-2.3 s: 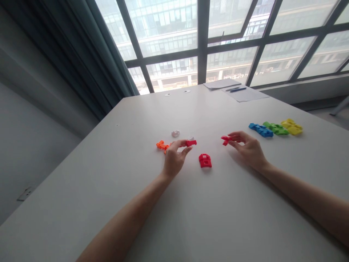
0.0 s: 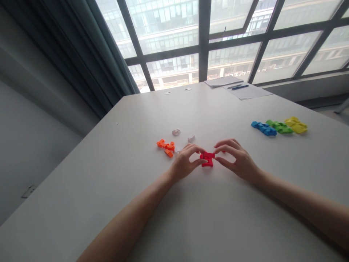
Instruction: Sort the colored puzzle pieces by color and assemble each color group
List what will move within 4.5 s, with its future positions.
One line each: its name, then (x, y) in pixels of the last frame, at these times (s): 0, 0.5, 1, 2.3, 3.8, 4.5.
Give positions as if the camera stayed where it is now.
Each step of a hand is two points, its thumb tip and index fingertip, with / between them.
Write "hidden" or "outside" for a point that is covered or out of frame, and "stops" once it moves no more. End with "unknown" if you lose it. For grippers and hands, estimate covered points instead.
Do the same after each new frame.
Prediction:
red puzzle end piece: (208, 156) (201, 149) (203, 151) (202, 150) (205, 149) (203, 150)
red puzzle end piece: (222, 144) (222, 144) (222, 144) (222, 144) (215, 154) (215, 167)
left hand: (207, 160)/(205, 154) (200, 153)/(200, 148) (196, 151)/(201, 148) (208, 166)/(205, 150) (211, 161)/(209, 159) (204, 166)/(206, 147)
right hand: (217, 157)/(215, 154) (213, 158)/(207, 150) (211, 166)/(205, 154) (213, 161)/(210, 153) (218, 157)/(223, 157) (219, 172)/(216, 166)

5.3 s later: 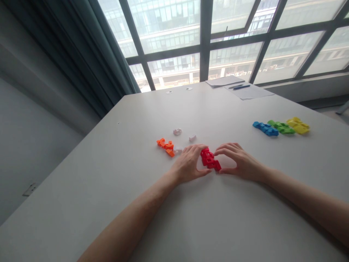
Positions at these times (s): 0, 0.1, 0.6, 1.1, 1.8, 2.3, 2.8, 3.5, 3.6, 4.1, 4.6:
left hand: (210, 170)/(210, 150) (210, 171)/(209, 149) (199, 154)/(201, 146) (183, 168)/(188, 162) (196, 184)/(203, 165) (200, 190)/(205, 168) (198, 190)/(206, 169) (197, 187)/(206, 173) (196, 184)/(204, 172) (191, 172)/(196, 169) (191, 173)/(195, 170)
right hand: (218, 171)/(214, 158) (219, 168)/(215, 155) (225, 144)/(222, 142) (223, 148)/(219, 146) (220, 155)/(213, 150) (219, 157)/(213, 152) (219, 156)/(213, 152) (220, 174)/(208, 151) (219, 175)/(208, 150) (215, 169)/(199, 147) (214, 169)/(195, 147)

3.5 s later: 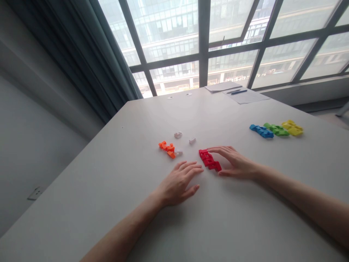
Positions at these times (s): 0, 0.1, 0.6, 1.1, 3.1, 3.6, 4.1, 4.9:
red puzzle end piece: (203, 153) (203, 153) (202, 153) (201, 154) hidden (303, 140) stops
red puzzle center piece with holes: (208, 159) (208, 159) (208, 159) (205, 159) hidden (316, 147) stops
red puzzle end piece: (216, 167) (216, 167) (215, 165) (212, 165) hidden (332, 154) stops
white puzzle end piece: (178, 154) (178, 154) (178, 154) (178, 154) (178, 154) (178, 154) (178, 154) (182, 161)
left hand: (197, 186)/(205, 173) (196, 184)/(203, 172) (191, 172)/(195, 169) (191, 173)/(195, 171) (193, 176)/(196, 177) (192, 174)/(195, 175) (173, 160)/(175, 147) (181, 165)/(184, 157)
right hand: (218, 174)/(207, 153) (217, 175)/(207, 152) (214, 170)/(198, 149) (213, 169)/(195, 149) unknown

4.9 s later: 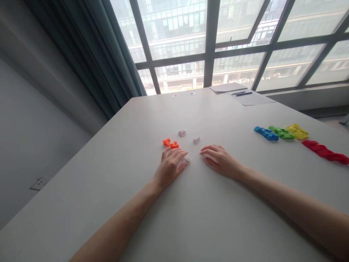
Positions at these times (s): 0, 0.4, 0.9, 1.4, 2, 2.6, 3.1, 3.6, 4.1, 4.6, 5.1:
white puzzle end piece: (187, 159) (191, 168) (195, 168) (196, 168) (195, 166) (193, 164) (193, 163) (193, 163) (195, 160) (195, 160) hidden
white puzzle end piece: (196, 140) (196, 140) (196, 140) (196, 140) (196, 140) (196, 140) (196, 140) (223, 150) stops
white puzzle center piece with holes: (182, 133) (182, 133) (182, 133) (182, 133) (182, 133) (182, 133) (182, 133) (182, 133) (184, 131) (193, 134) (217, 162)
left hand: (185, 163)/(189, 154) (190, 171)/(190, 156) (197, 173)/(196, 164) (194, 171)/(196, 164) (190, 167)/(192, 162) (190, 167)/(193, 161) (190, 166)/(190, 159) (190, 163)/(188, 163) (187, 132)/(187, 131) (193, 136)/(194, 135) (215, 166)/(219, 164)
right hand: (206, 159)/(200, 157) (202, 167)/(199, 165) (201, 171)/(200, 168) (201, 172)/(201, 173) (202, 165)/(200, 165) (205, 157)/(200, 156) (199, 143)/(194, 139) (224, 150)/(224, 149) stops

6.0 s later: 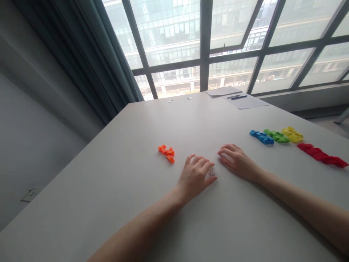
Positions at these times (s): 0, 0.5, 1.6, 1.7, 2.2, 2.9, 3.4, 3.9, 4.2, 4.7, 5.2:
white puzzle end piece: (219, 156) (218, 156) (214, 166) (213, 165) (212, 164) (204, 156) stops
white puzzle center piece with holes: (211, 171) (208, 163) (209, 164) (209, 164) (209, 164) (201, 156) stops
left hand: (216, 177)/(215, 167) (205, 165)/(208, 158) (206, 169)/(208, 162) (208, 170)/(208, 162) (208, 170)/(209, 163) (200, 162)/(200, 153) (197, 170)/(196, 158) (193, 161)/(194, 153) (200, 164)/(198, 151) (203, 167)/(199, 151) (200, 160)/(198, 156)
right hand: (221, 158)/(218, 157) (220, 157)/(218, 156) (217, 167)/(219, 168) (216, 167)/(219, 168) (215, 167)/(213, 161) (205, 159)/(205, 156) (206, 158)/(205, 154) (206, 156)/(205, 151) (207, 157)/(206, 155) (205, 165)/(201, 161) (206, 161)/(204, 157)

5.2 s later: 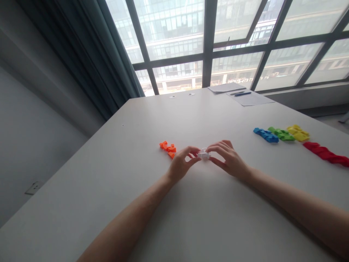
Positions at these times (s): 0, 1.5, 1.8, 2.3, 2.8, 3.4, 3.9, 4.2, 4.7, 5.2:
white puzzle end piece: (202, 156) (206, 161) (206, 160) (206, 164) (205, 165) (202, 159) stops
left hand: (202, 157)/(200, 153) (205, 164)/(205, 158) (203, 163)/(203, 159) (203, 169)/(203, 161) (201, 168)/(203, 164) (201, 164)/(200, 156) (201, 162)/(201, 154) (200, 162)/(200, 154) (200, 162)/(200, 156) (197, 157)/(199, 153)
right hand: (209, 158)/(206, 154) (208, 157)/(210, 152) (210, 152)/(211, 147) (210, 155)/(205, 149) (210, 155)/(206, 151) (210, 153)/(205, 151) (210, 154)/(205, 151) (209, 158)/(204, 151) (210, 158)/(205, 152) (215, 149)/(210, 143)

